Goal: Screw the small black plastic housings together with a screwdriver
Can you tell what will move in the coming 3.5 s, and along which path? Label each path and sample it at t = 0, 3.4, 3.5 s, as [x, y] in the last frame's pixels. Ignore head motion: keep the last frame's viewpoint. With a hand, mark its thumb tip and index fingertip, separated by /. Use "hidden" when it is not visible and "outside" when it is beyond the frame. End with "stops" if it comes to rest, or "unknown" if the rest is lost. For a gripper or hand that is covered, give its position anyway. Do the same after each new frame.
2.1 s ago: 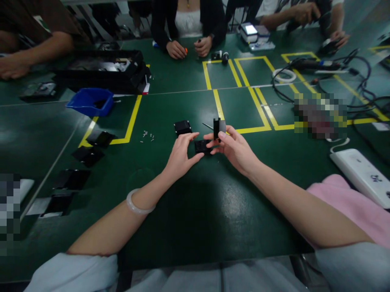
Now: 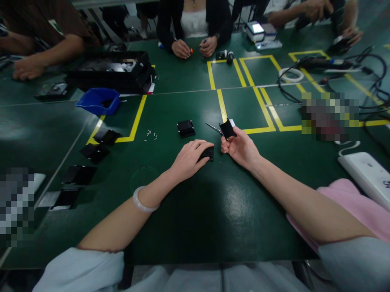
black plastic housing cover: [227, 129] [213, 147] [210, 152]
black plastic housing base: [208, 152] [69, 202] [69, 202]
right hand: [233, 125]/[224, 134] [204, 154]/[208, 148] [202, 164]/[207, 152]

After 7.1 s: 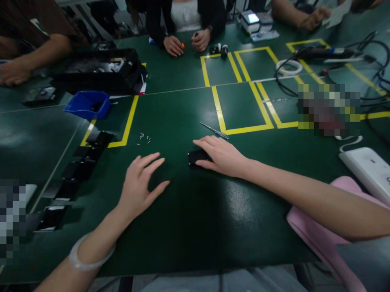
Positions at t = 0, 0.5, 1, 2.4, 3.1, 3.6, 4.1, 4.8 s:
black plastic housing with corner screws: [197, 159] [204, 158] [213, 156] [213, 156] [211, 147] [210, 147] stops
slim metal screwdriver: [214, 131] [218, 126] [243, 131] [228, 148] [221, 140] [225, 137] [229, 135] [222, 138]
left hand: [164, 179]/[164, 157] [208, 165]/[207, 153] [218, 163]/[217, 151] [217, 163]/[217, 151] [215, 154]/[214, 142] [214, 153]/[214, 142] [214, 153]/[212, 141] [210, 153]/[210, 142]
right hand: [198, 159]/[194, 141] [225, 128]/[225, 126] [239, 121]/[244, 123] [224, 139]/[228, 139] [213, 123]/[218, 123] [223, 123]/[226, 122] [228, 123]/[232, 125] [221, 127]/[224, 126]

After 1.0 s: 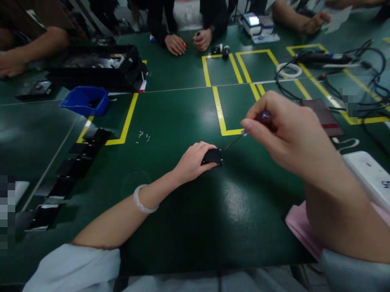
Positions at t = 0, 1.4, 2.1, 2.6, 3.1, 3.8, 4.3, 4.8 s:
black plastic housing with corner screws: [213, 157] [213, 156] [211, 147] [210, 147] stops
slim metal screwdriver: [245, 132] [229, 148] [221, 140] [226, 137] [230, 136] [223, 138] stops
left hand: [217, 163]/[217, 152] [217, 163]/[216, 151] [214, 154]/[213, 142] [214, 153]/[213, 142] [214, 153]/[212, 142] [210, 153]/[209, 142] stops
right hand: [242, 121]/[246, 124] [225, 140]/[229, 139] [214, 123]/[218, 123] [224, 123]/[227, 123] [230, 124]/[233, 126] [222, 127]/[224, 126] [221, 130]/[220, 128] [222, 128]/[219, 124]

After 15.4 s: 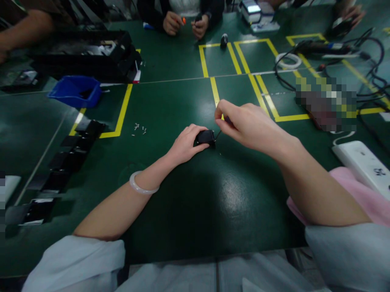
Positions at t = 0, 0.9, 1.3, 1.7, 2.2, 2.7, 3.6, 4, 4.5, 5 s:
slim metal screwdriver: [220, 131] [219, 132] [220, 132] [220, 131] [221, 130] [224, 128] stops
right hand: [219, 122]/[217, 120] [218, 123]/[216, 121] [216, 122]/[216, 121] [216, 120]/[217, 118] [218, 118]/[218, 116] [220, 116]/[218, 114] [226, 112]/[222, 108] [226, 112]/[223, 109] [225, 113]/[221, 110] [223, 114]/[222, 114]

